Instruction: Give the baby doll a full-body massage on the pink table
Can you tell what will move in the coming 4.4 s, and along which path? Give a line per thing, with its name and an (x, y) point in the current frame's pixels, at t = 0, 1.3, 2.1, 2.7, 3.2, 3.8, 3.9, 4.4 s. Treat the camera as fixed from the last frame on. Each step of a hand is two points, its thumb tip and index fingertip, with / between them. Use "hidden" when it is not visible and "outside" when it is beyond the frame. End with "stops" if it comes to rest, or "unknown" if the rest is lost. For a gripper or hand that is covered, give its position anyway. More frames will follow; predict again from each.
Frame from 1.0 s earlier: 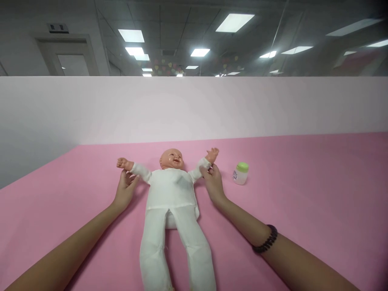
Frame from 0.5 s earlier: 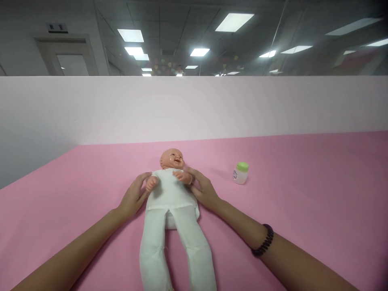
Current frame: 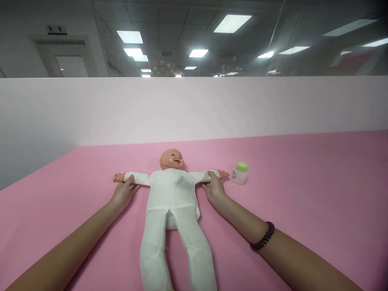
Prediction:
left hand: (133, 174)/(134, 175) (143, 180)/(137, 173) (136, 175)/(135, 174) (151, 188)/(152, 178) (137, 175)/(136, 175) (146, 183)/(144, 174) (139, 177)/(136, 174) (142, 179)/(138, 172)
right hand: (207, 172)/(207, 171) (193, 177)/(194, 169) (201, 171)/(203, 170) (192, 186)/(184, 174) (198, 170)/(199, 170) (192, 180)/(189, 171) (194, 172)/(196, 170) (193, 176)/(193, 170)

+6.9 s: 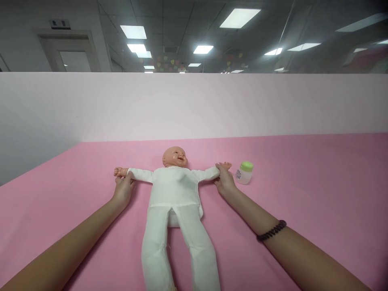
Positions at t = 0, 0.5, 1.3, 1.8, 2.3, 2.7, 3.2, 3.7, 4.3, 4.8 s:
right hand: (216, 164)/(220, 163) (219, 165)/(220, 166) (219, 171)/(219, 166) stops

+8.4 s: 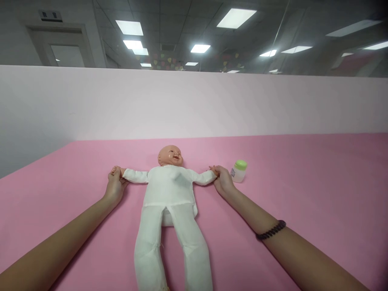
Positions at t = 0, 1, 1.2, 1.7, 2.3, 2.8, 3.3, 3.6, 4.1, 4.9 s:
left hand: (120, 169)/(120, 169) (149, 163)/(147, 168) (148, 161)/(147, 165) (134, 180)/(135, 176) (141, 154)/(134, 151) (152, 151)/(149, 151) (134, 197)/(135, 197) (148, 155)/(146, 157) (144, 160)/(142, 152) (159, 159)/(156, 164)
right hand: (213, 169)/(217, 166) (188, 165)/(189, 160) (192, 162)/(194, 158) (213, 178)/(212, 167) (199, 157)/(199, 151) (192, 152)/(193, 148) (209, 202)/(205, 197) (192, 153)/(195, 149) (197, 158)/(199, 148) (187, 159)/(190, 161)

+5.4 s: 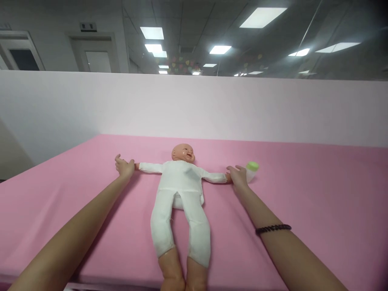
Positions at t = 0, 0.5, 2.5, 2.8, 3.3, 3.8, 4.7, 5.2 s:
baby doll with white cloth body: (179, 186) (179, 186) (185, 188) stops
left hand: (132, 161)/(119, 155) (155, 174)/(155, 166) (136, 250)/(117, 227) (170, 191)/(162, 169) (155, 204)/(143, 181) (134, 243)/(116, 219) (134, 253)/(120, 232) (165, 196)/(162, 181)
right hand: (227, 167)/(234, 164) (202, 179)/(201, 175) (230, 157)/(225, 154) (195, 169)/(192, 160) (212, 158)/(211, 152) (224, 156)/(222, 152) (226, 161)/(224, 159) (197, 171)/(195, 163)

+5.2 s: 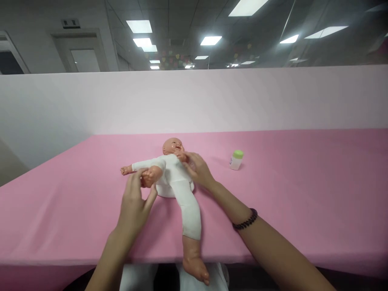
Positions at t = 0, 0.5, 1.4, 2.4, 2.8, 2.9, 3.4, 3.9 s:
left hand: (153, 186)/(150, 172) (125, 224)/(113, 207) (151, 186)/(145, 174) (138, 208)/(128, 195) (145, 192)/(137, 179) (158, 179)/(155, 168) (125, 235)/(119, 216) (151, 190)/(146, 178)
right hand: (184, 162)/(182, 155) (210, 147)/(210, 146) (189, 158)/(188, 151) (210, 144)/(209, 142) (204, 146)/(204, 142) (187, 156)/(186, 149) (215, 149)/(213, 148) (194, 149)/(195, 144)

